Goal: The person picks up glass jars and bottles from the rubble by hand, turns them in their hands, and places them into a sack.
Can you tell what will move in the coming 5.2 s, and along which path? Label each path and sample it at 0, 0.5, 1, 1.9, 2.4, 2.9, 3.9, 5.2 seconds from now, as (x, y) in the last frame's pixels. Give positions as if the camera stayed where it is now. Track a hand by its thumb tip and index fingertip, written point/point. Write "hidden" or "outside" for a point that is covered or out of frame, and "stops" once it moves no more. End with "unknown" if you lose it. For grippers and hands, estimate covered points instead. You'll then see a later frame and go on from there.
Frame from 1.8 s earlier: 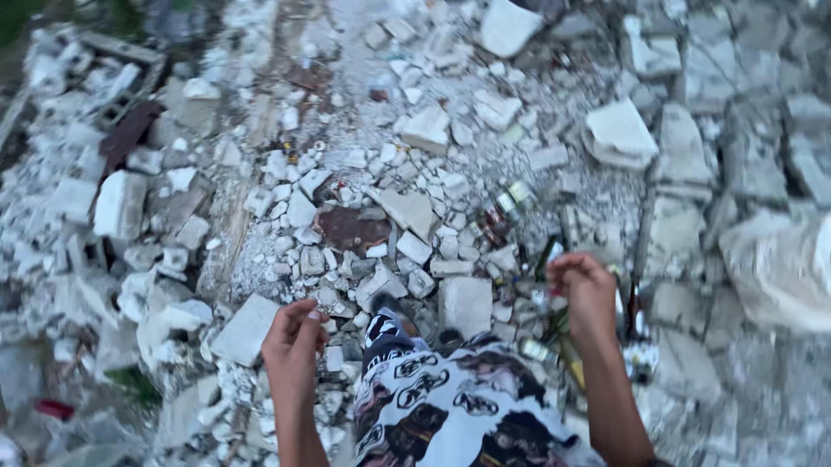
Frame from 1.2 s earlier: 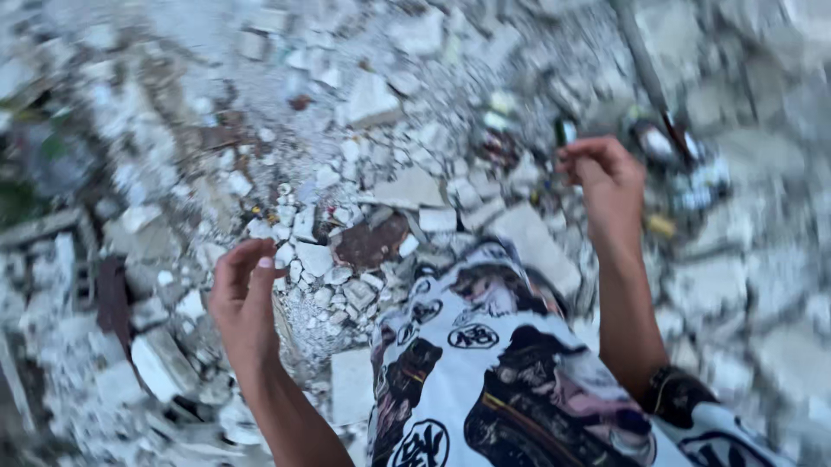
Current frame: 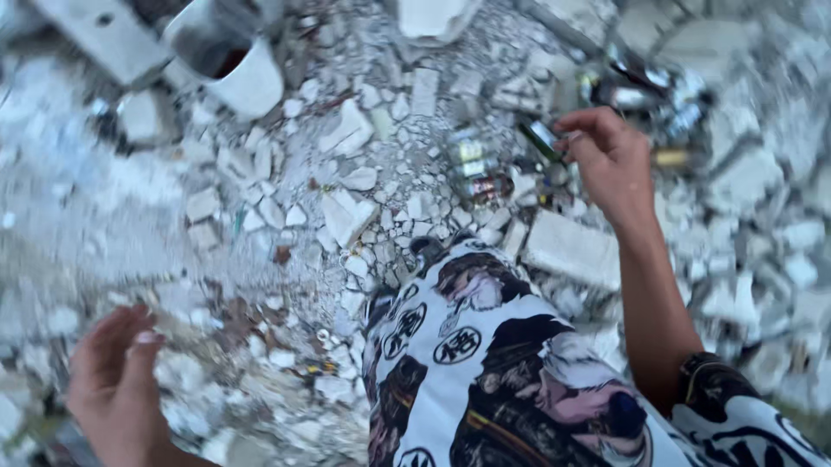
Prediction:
left hand: (154, 334)/(132, 314) (223, 39)/(223, 14) outside outside (501, 31)/(545, 27) (498, 102)/(529, 97) (480, 146)/(505, 145) (467, 150)/(487, 145)
right hand: (580, 129)/(566, 119) (637, 224)/(636, 205) (553, 271)/(563, 253) (476, 184)/(497, 179) (448, 184)/(467, 193) (460, 197)/(476, 207) (460, 178)/(456, 183) (441, 156)/(435, 153)

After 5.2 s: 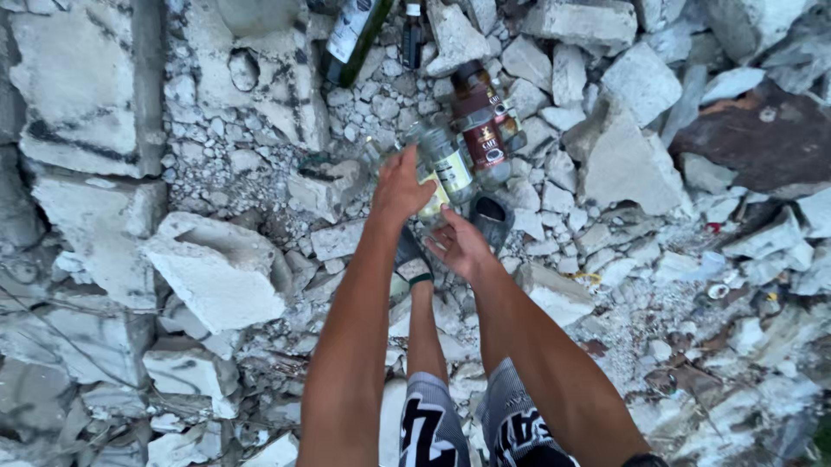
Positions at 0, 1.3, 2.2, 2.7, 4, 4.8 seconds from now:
right hand: (445, 210)/(439, 214) outside unknown

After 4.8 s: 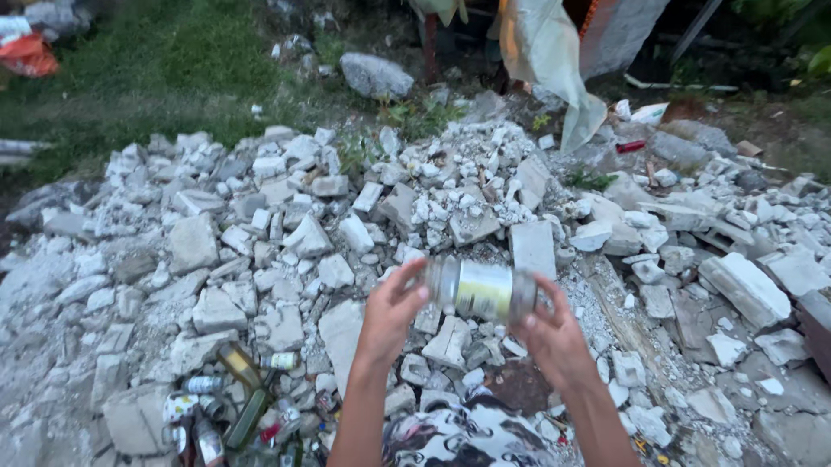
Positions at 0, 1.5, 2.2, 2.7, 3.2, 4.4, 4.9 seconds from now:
clear glass jar with yellow barcode label: (479, 289) (244, 154) (139, 101) (90, 43) (69, 34) outside outside
left hand: (430, 295)/(425, 264) (165, 152)/(164, 140) (42, 120)/(44, 115) outside outside outside outside
right hand: (522, 323)/(530, 282) (297, 158)/(299, 126) (196, 100)/(192, 71) (150, 35)/(140, 22) (128, 25)/(116, 16) (13, 24)/(8, 5) outside

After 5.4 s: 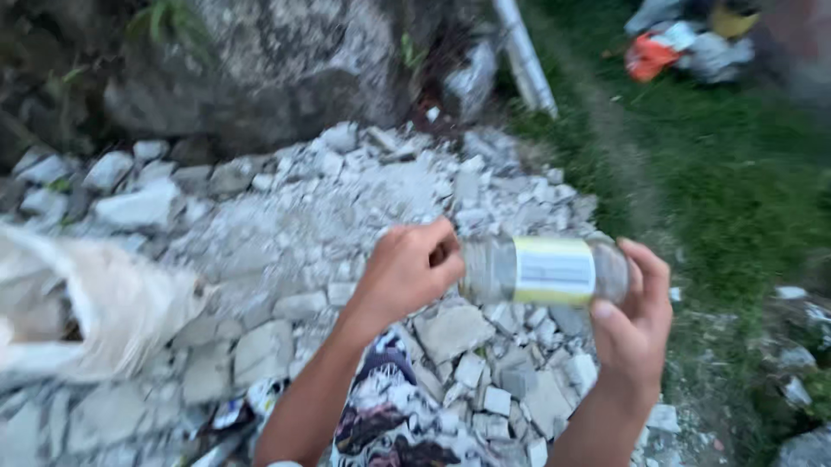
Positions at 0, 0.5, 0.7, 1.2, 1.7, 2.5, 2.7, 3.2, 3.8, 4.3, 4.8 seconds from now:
clear glass jar with yellow barcode label: (543, 270) (476, 150) (436, 93) outside (291, 5) outside outside outside outside outside outside
left hand: (458, 263)/(452, 258) (396, 157)/(395, 161) (362, 103)/(366, 107) outside (245, 50)/(243, 56) outside outside outside outside outside outside
right hand: (598, 311)/(630, 253) (530, 165)/(536, 128) (487, 110)/(487, 72) outside (328, 3)/outside outside outside outside outside outside outside

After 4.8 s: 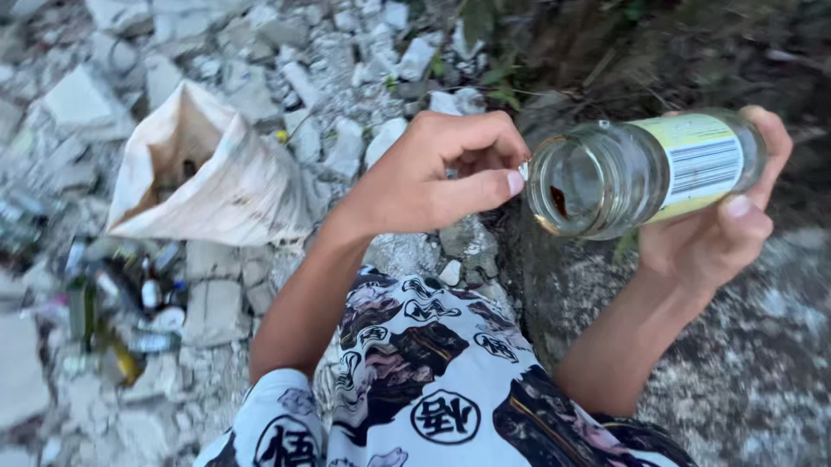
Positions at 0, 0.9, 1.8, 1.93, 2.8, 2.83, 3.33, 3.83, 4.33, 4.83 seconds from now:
clear glass jar with yellow barcode label: (647, 173) (263, 141) (156, 61) (148, 56) (214, 166) (213, 168) (260, 183) (255, 189) (208, 166) (208, 166)
left hand: (516, 171)/(508, 166) (171, 201)/(178, 214) (106, 134)/(115, 140) (99, 143)/(111, 145) (189, 193)/(204, 191) (189, 193)/(204, 191) (245, 203)/(252, 204) (245, 212)/(247, 216) (127, 156)/(103, 156) (92, 212)/(70, 216)
right hand: (731, 184)/(754, 116) (340, 112)/(329, 64) (196, 17)/outside (186, 17)/(172, 0) (213, 129)/(214, 133) (213, 129)/(214, 133) unknown

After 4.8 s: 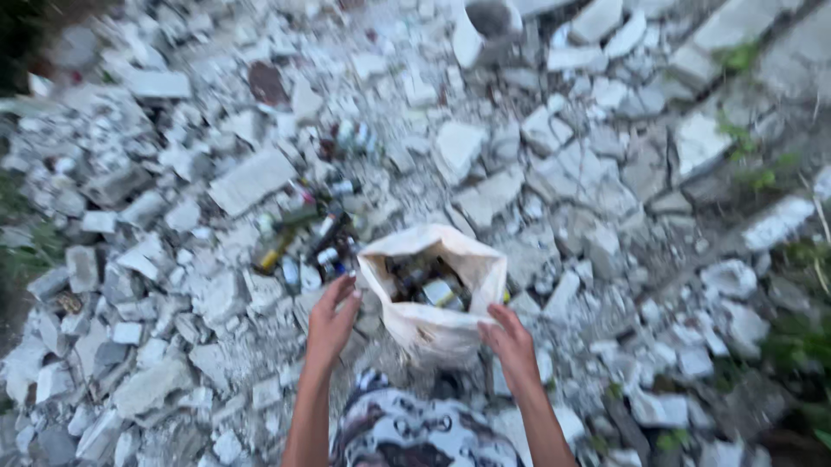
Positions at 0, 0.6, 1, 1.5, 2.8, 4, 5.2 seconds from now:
left hand: (355, 298)/(349, 278) (197, 461)/(208, 456) outside outside outside outside outside
right hand: (492, 329)/(493, 309) (402, 354)/(397, 331) (393, 423)/(387, 401) (368, 409)/(359, 389) (239, 375)/(230, 370) (191, 308)/(185, 304) outside

